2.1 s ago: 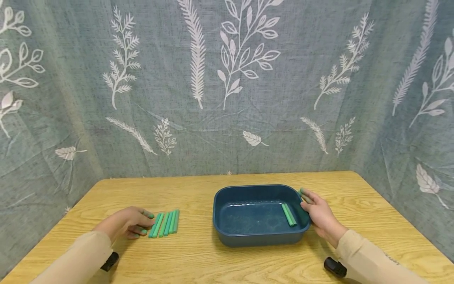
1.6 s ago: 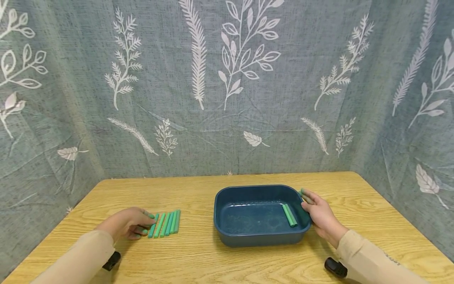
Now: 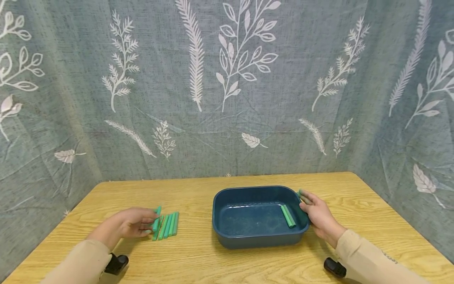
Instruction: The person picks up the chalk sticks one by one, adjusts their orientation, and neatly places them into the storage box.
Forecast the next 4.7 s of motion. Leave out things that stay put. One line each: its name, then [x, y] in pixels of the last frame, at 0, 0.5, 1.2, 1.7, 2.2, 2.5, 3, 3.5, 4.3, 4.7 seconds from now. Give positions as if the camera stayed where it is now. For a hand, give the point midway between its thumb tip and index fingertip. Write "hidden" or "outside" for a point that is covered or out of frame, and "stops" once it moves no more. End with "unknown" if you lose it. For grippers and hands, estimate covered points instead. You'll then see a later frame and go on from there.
green chalk stick: [157, 219] [171, 210] [194, 198] [213, 187] [238, 183] [251, 185] [267, 199] [274, 209] [281, 216] [282, 216]
left hand: [150, 212] [164, 205] [188, 192] [206, 182] [231, 178] [242, 180] [259, 196] [265, 205] [268, 209] [267, 208]

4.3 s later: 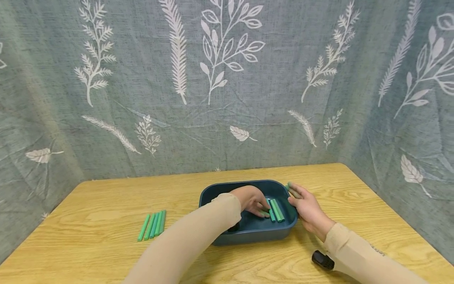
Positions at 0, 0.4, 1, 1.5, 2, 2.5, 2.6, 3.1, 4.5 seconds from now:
left hand: [258, 204] [257, 203] [240, 183] [210, 181] [190, 185] [176, 188] [174, 188] [158, 193] [135, 218]

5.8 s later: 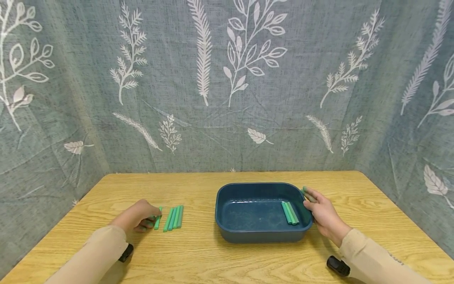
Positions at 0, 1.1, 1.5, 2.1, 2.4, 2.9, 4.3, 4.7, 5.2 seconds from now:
green chalk stick: [159, 218] [167, 211] [179, 204] [208, 195] [221, 192] [240, 193] [275, 198] [277, 204] [278, 211]
left hand: [152, 212] [159, 202] [174, 198] [199, 188] [215, 186] [234, 188] [266, 194] [268, 199] [269, 206]

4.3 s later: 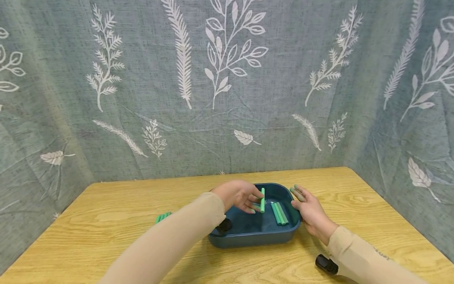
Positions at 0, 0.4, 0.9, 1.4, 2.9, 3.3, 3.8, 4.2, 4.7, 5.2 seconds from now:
green chalk stick: [262, 200] [266, 205] [268, 213] [273, 214] stops
left hand: [254, 196] [257, 200] [258, 208] [259, 206] [210, 193] [195, 196] [178, 198] [164, 200] [146, 207] [143, 211]

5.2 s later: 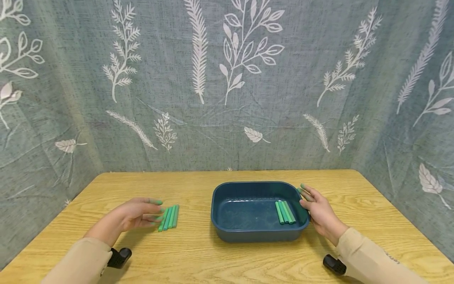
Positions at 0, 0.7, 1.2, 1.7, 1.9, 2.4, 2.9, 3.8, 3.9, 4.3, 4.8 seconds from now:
green chalk stick: [163, 220] [163, 220] [161, 220] [160, 221] [159, 221] [159, 221] [158, 219] [183, 207] [186, 206] [200, 199] [217, 192]
left hand: [153, 203] [156, 209] [155, 211] [157, 215] [156, 215] [153, 212] [151, 208] [178, 197] [180, 196] [195, 189] [210, 182]

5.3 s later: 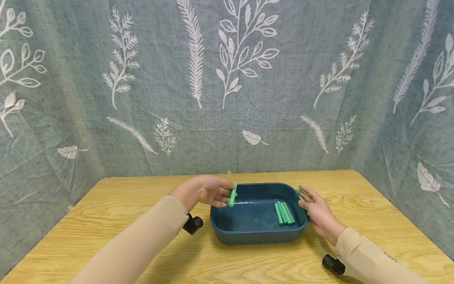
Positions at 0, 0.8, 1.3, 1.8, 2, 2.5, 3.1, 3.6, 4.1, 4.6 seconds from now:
green chalk stick: [233, 195] [260, 197] [267, 211] [272, 213] [275, 213] stops
left hand: [227, 187] [252, 191] [257, 203] [262, 205] [262, 205] [257, 194] [235, 187] [211, 187] [197, 192] [178, 192]

